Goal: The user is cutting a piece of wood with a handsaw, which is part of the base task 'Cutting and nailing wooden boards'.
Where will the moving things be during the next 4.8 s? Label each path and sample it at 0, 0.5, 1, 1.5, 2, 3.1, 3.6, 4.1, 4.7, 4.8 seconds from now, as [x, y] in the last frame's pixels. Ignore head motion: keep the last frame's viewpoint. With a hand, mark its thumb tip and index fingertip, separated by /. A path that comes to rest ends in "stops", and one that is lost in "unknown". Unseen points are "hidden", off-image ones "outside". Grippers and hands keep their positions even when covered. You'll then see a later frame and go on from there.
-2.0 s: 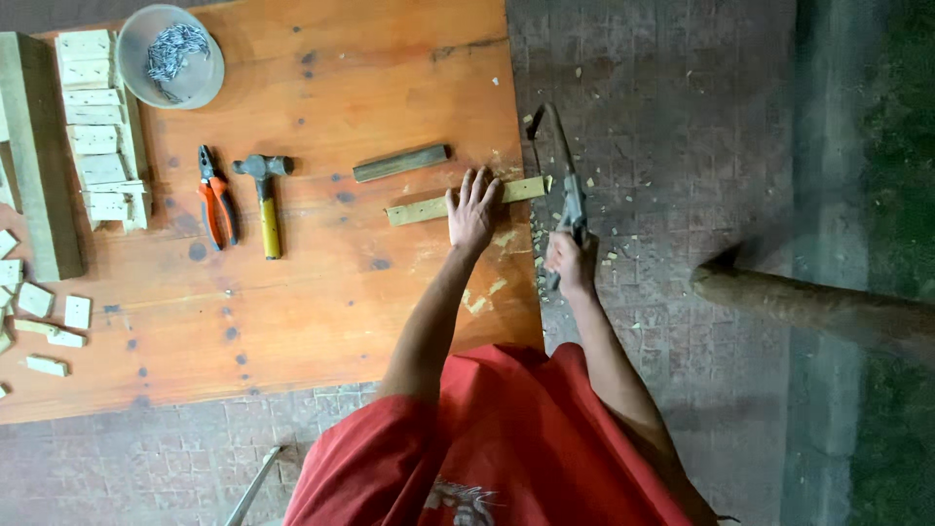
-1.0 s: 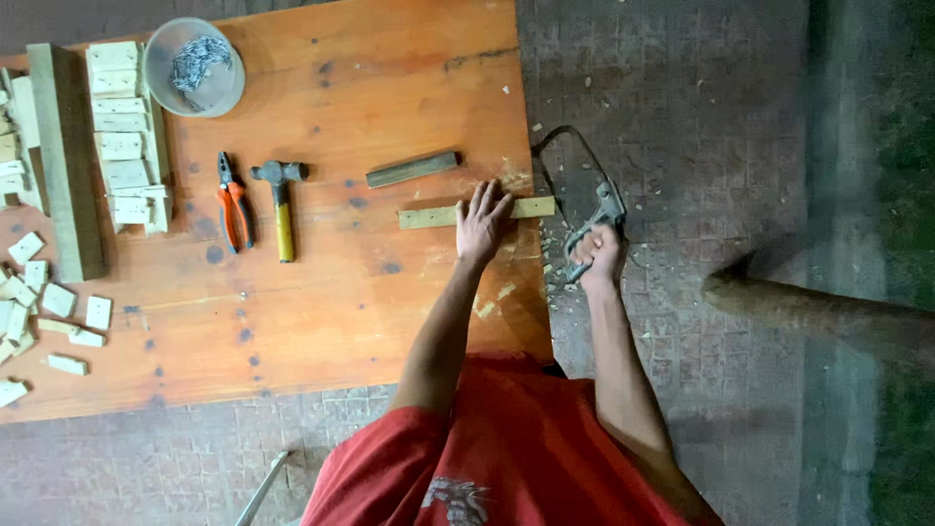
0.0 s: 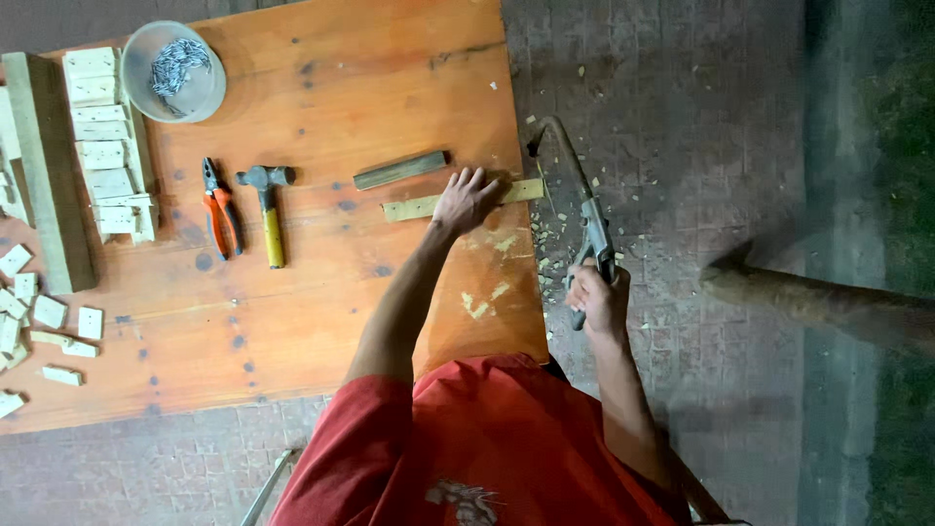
metal-framed hacksaw: [590, 209] [588, 211] [567, 175] [557, 169] [580, 172] [564, 179] [549, 159] [576, 176] [583, 186] [576, 199]
left hand: [504, 207]/[500, 181] [487, 207]/[492, 180] [494, 210]/[492, 181] [503, 211]/[487, 185] [488, 209]/[481, 181] [488, 206]/[481, 177] [487, 210]/[486, 181] [495, 219]/[485, 191] [488, 215]/[482, 185] [489, 212]/[482, 182]
right hand: [572, 267]/[588, 294] [569, 271]/[583, 302] [550, 225]/[559, 247] [539, 214]/[545, 233] [563, 222]/[576, 241] [547, 228]/[553, 249] [534, 202]/[538, 223] [561, 208]/[570, 230] [568, 242]/[576, 270] [559, 257]/[567, 286]

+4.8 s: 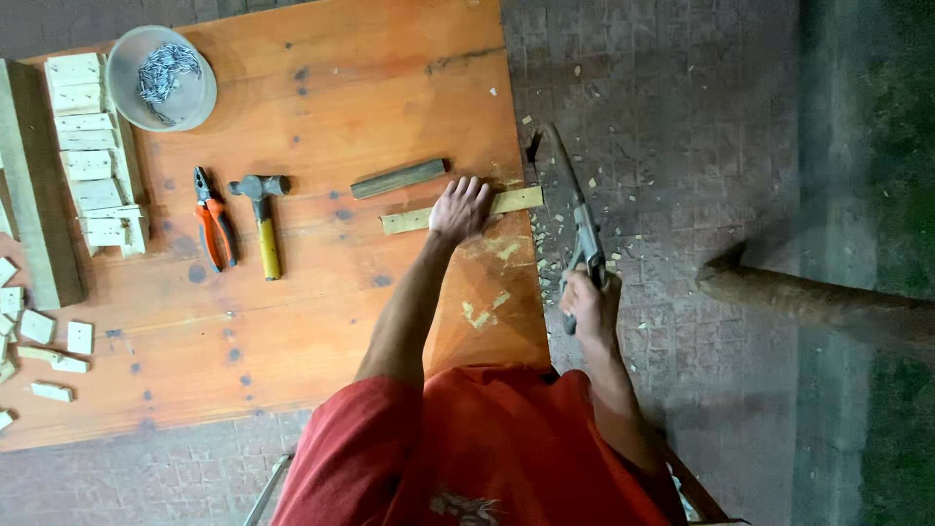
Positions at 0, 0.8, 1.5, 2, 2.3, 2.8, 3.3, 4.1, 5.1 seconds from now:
metal-framed hacksaw: [581, 213] [562, 186] [555, 165] [575, 185] [595, 189] [580, 220] [566, 176] [570, 206] [609, 186]
right hand: [565, 272]/[574, 302] [545, 237]/[549, 259] [542, 203]/[544, 224] [560, 218]/[570, 240] [579, 230]/[590, 250] [559, 278]/[572, 305] [548, 211]/[555, 232] [553, 255]/[558, 282] [596, 235]/[606, 260]

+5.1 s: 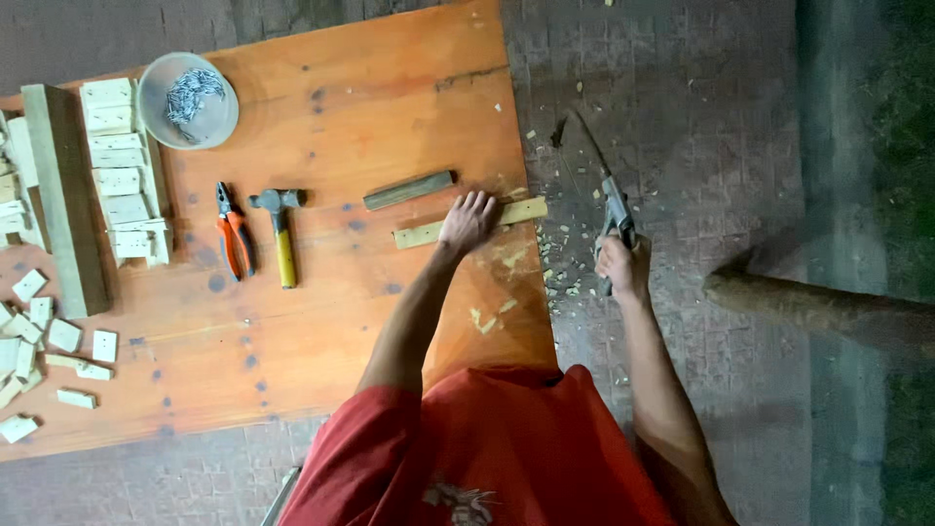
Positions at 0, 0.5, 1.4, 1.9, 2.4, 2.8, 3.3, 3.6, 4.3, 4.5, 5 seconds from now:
metal-framed hacksaw: [609, 190] [605, 217] [596, 233] [585, 222] [585, 222] [581, 222] [579, 220] [578, 218] [581, 205] [556, 176] [563, 199]
left hand: [494, 221]/[493, 200] [491, 243]/[479, 210] [483, 231]/[478, 216] [483, 233]/[483, 214] [485, 233]/[483, 212] [492, 235]/[482, 207] [484, 193]/[491, 180] [497, 182]/[486, 187] [498, 185]/[488, 191] [495, 187]/[488, 195] [491, 186]/[484, 199]
right hand: [598, 237]/[608, 261] [591, 266]/[603, 290] [581, 279]/[593, 304] [573, 274]/[585, 301] [570, 275]/[581, 302] [569, 276]/[579, 302] [565, 276]/[575, 302] [567, 281]/[577, 308] [569, 259]/[575, 284] [549, 223]/[553, 239] [552, 253]/[560, 281]

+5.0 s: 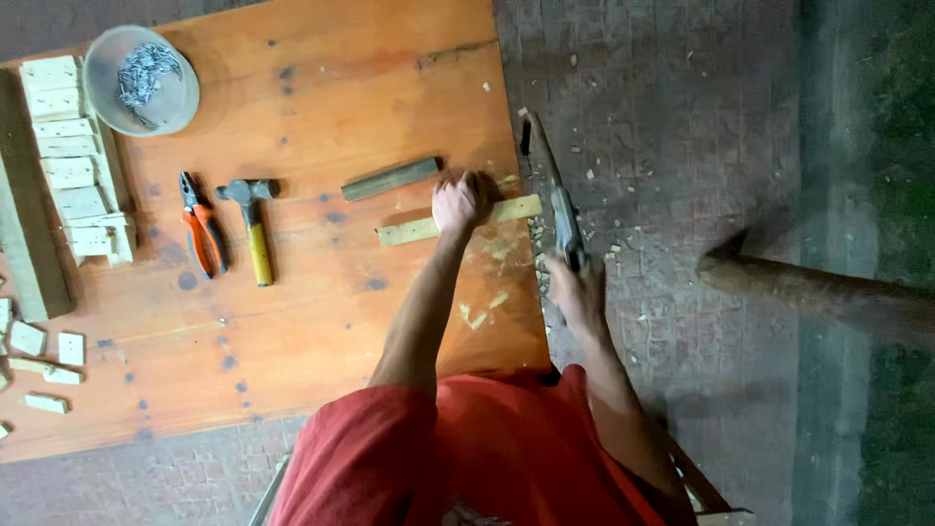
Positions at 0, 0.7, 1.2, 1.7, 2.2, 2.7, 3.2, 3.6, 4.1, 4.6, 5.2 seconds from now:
metal-framed hacksaw: [560, 199] [550, 159] [581, 221] [588, 238] [588, 245] [563, 189] [548, 155] [576, 239] [559, 204] [552, 186] [561, 187]
left hand: [481, 177]/[474, 190] [484, 179]/[477, 192] [483, 180]/[474, 189] [481, 181]/[476, 192] [483, 180]/[477, 191] [487, 181]/[482, 191] [481, 176]/[478, 189] [483, 183]/[478, 190] [484, 190]/[484, 186] [501, 188]/[496, 179] [503, 225]/[507, 193]
right hand: [548, 257]/[556, 288] [539, 192]/[543, 211] [566, 283]/[576, 311] [575, 307]/[588, 340] [569, 317]/[583, 347] [548, 240]/[552, 260] [544, 197]/[541, 218] [563, 307]/[571, 339] [540, 261]/[546, 292] [544, 227]/[545, 243] [557, 217]/[554, 235]

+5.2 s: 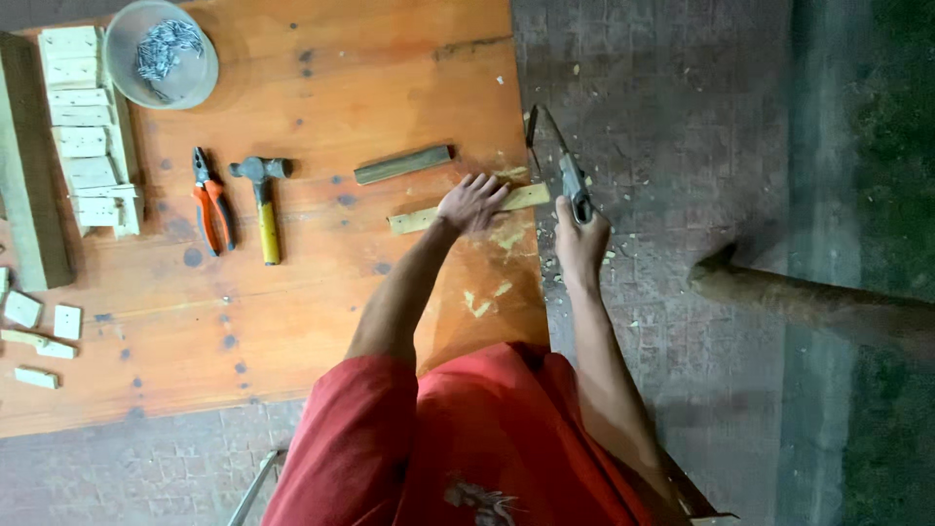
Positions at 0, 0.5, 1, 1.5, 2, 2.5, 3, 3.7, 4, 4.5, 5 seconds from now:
metal-framed hacksaw: [567, 171] [578, 191] [555, 147] [584, 203] [557, 154] [577, 205] [563, 163] [571, 182] [560, 158] [579, 199] [555, 155]
right hand: [563, 200]/[558, 217] [572, 238]/[564, 267] [546, 181]/[546, 197] [572, 260]/[572, 285] [548, 187]/[547, 201] [567, 259]/[566, 281] [553, 198]/[549, 221] [557, 212]/[560, 232] [547, 174]/[548, 190] [565, 245]/[573, 269] [542, 164]/[549, 181]

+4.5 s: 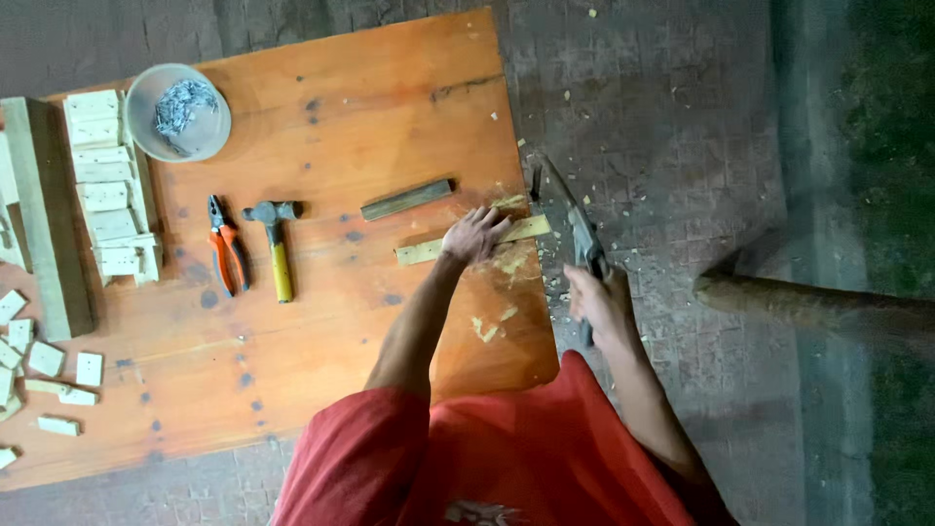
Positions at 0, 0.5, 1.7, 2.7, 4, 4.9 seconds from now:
metal-framed hacksaw: [577, 226] [551, 184] [558, 185] [564, 199] [559, 189] [560, 206]
right hand: [567, 271]/[576, 293] [539, 193]/[547, 209] [544, 206]/[546, 223] [550, 227]/[557, 251] [546, 217]/[549, 238] [548, 244]/[556, 270]

